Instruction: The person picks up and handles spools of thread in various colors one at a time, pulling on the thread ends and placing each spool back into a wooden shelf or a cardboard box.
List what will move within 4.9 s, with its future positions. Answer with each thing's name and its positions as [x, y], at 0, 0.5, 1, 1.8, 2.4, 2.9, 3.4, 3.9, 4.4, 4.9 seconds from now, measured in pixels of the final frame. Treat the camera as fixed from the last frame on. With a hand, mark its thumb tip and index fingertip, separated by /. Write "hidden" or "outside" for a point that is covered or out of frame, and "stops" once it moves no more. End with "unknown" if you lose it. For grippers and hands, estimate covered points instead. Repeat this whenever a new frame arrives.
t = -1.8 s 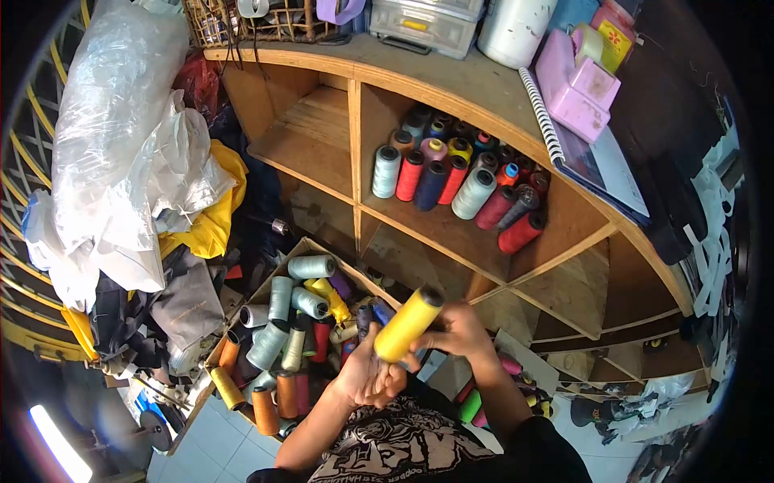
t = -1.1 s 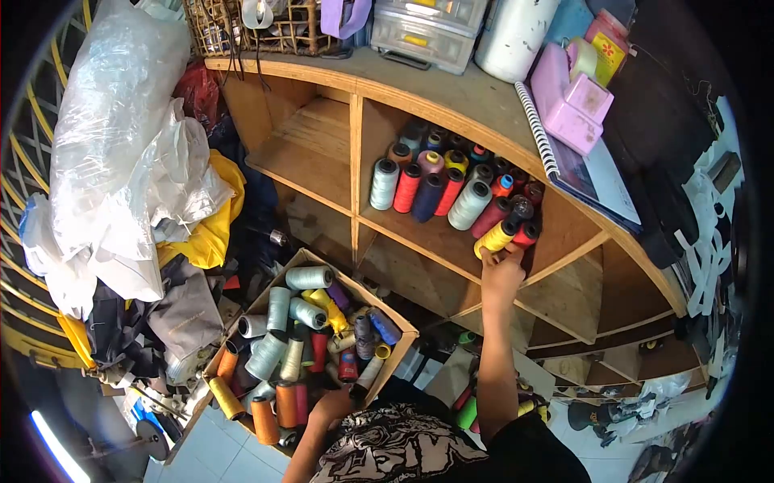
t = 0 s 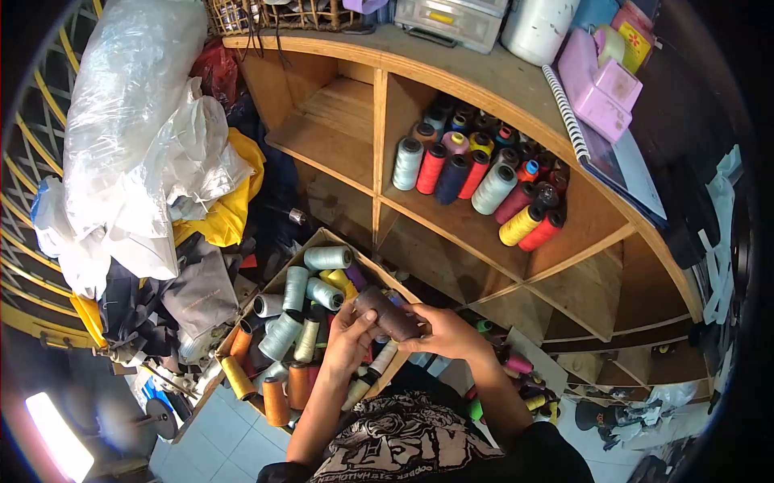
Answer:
dark brown thread spool: [388, 314] [375, 310] [377, 313] [384, 312] [375, 303] [382, 308] [365, 299] [387, 335] [371, 307] [402, 314]
left hand: [370, 313]/[374, 297] [354, 319]/[352, 298] [370, 323]/[355, 297] [367, 325]/[356, 294] [348, 319]/[352, 300] [384, 332]/[352, 306] [334, 322]/[340, 304] [361, 350]/[356, 312] [371, 343]/[353, 329] [366, 346]/[344, 314]
right hand: [403, 349]/[400, 309] [397, 326]/[401, 308] [398, 307]/[402, 299] [429, 282]/[421, 277] [469, 278]/[476, 284] [391, 307]/[398, 294] [396, 327]/[390, 327] [405, 306]/[403, 299] [392, 315]/[388, 315] [413, 329]/[396, 301]

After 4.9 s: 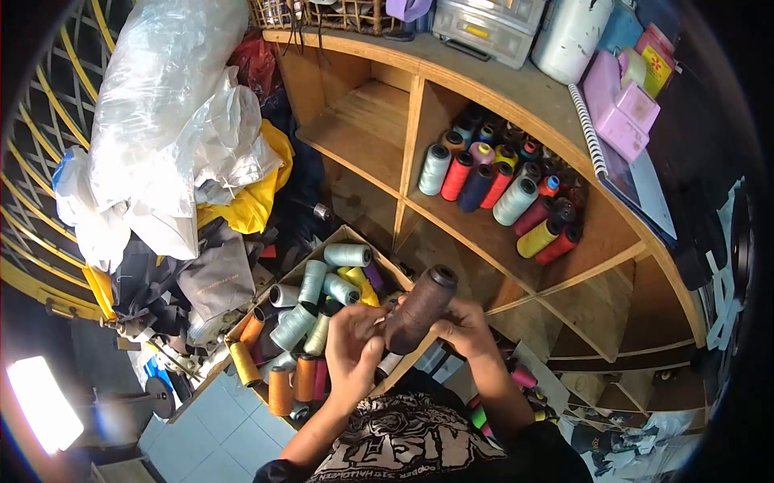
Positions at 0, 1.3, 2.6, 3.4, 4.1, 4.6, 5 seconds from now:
dark brown thread spool: [420, 310] [489, 267] [498, 213] [494, 205] stops
cream thread spool: hidden hidden hidden [379, 350] [407, 300] [416, 304] [413, 295]
left hand: [382, 338]/[364, 306] [416, 338]/[411, 339] [374, 391]/[363, 377] [377, 356]/[376, 336] [385, 308]/[388, 284] [382, 303]/[386, 293] [385, 309]/[387, 302]
right hand: [429, 326]/[415, 299] [493, 280]/[490, 262] [488, 227]/[512, 217] [479, 223]/[501, 218] [436, 315]/[434, 290] [440, 315]/[439, 290] [437, 312]/[440, 285]

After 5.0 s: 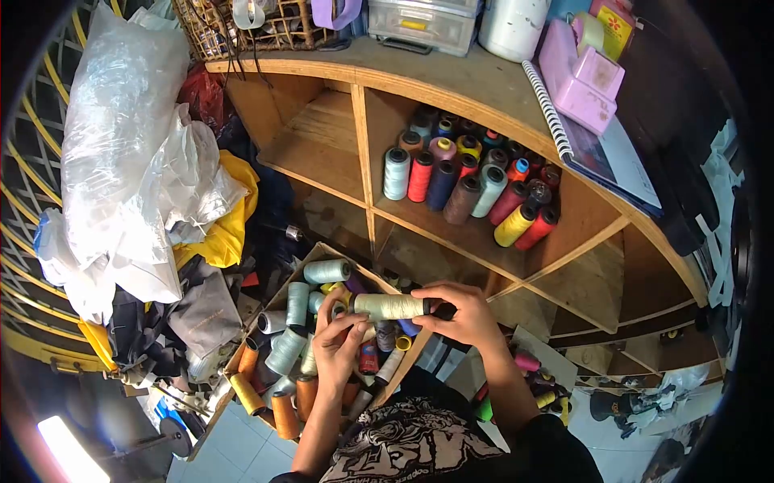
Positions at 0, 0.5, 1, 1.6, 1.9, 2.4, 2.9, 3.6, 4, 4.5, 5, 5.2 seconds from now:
cream thread spool: [392, 307] [385, 295] [381, 301] [417, 281] [491, 226] [492, 215] stops
orange thread spool: [351, 394] [351, 394] [351, 394] [351, 394] hidden hidden hidden [381, 314] [379, 318] [368, 312] stops
left hand: [365, 325]/[366, 318] [349, 321]/[351, 316] [359, 321]/[334, 275] [363, 325]/[361, 307] [361, 394]/[363, 386] [359, 387]/[359, 379] [356, 389]/[357, 383] [353, 327]/[340, 304] [355, 339]/[341, 313] [349, 336]/[334, 316] stops
right hand: [417, 321]/[416, 294] [414, 319]/[417, 291] [414, 322]/[416, 293] [450, 294]/[449, 270] [503, 228]/[514, 204] [497, 206]/[508, 187] [505, 210]/[520, 191] [413, 329]/[407, 296] [410, 316]/[404, 291] [399, 306]/[398, 289] [407, 293]/[409, 286] [414, 287]/[410, 285]

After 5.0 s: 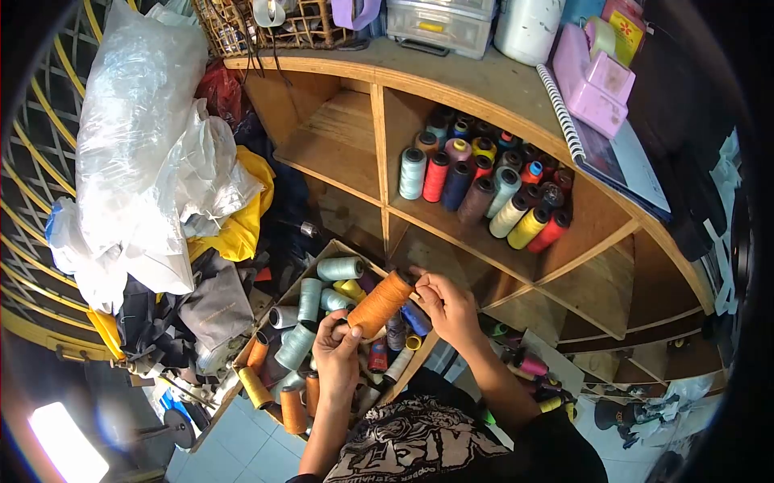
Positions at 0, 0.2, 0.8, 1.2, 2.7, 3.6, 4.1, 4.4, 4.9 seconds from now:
orange thread spool: [381, 304] [380, 304] [384, 306] [382, 305] [358, 299] [363, 297] [365, 297] [363, 298] [409, 330]
left hand: [356, 330]/[343, 312] [355, 331]/[342, 312] [366, 335]/[352, 316] [363, 333]/[349, 314] [331, 329]/[336, 309] unknown
right hand: [420, 291]/[423, 284] [427, 285]/[424, 283] [409, 295]/[416, 288] [415, 293]/[418, 287] [412, 308]/[407, 305] [462, 317]/[466, 314] [417, 307]/[423, 284] [397, 313]/[395, 307] [422, 304]/[417, 296]

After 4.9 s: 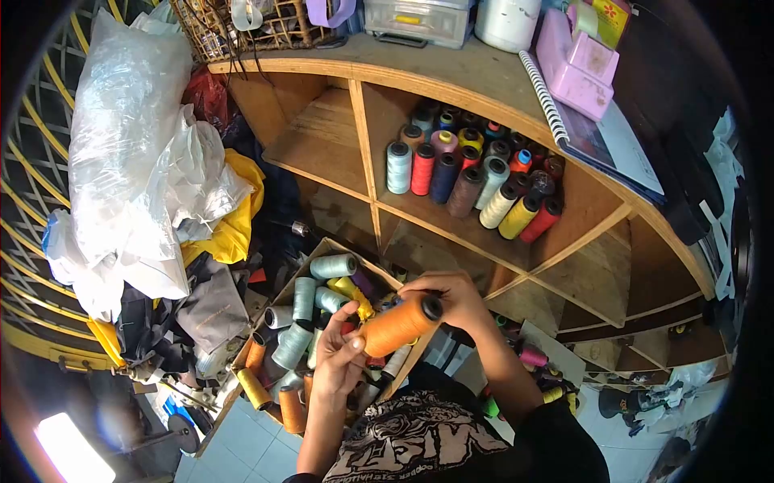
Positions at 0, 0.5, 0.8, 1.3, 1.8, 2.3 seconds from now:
orange thread spool: [400, 325] [372, 301] [369, 295] [385, 302] [410, 313] [411, 312]
left hand: [358, 340]/[353, 304] [365, 335]/[334, 306] [360, 332]/[333, 311] [366, 337]/[336, 311] [386, 337]/[382, 312] [379, 329]/[394, 315]
right hand: [412, 298]/[407, 290] [395, 294]/[397, 289] [392, 302]/[387, 309] [406, 309]/[384, 282] [419, 321]/[405, 295] [440, 331]/[400, 279]

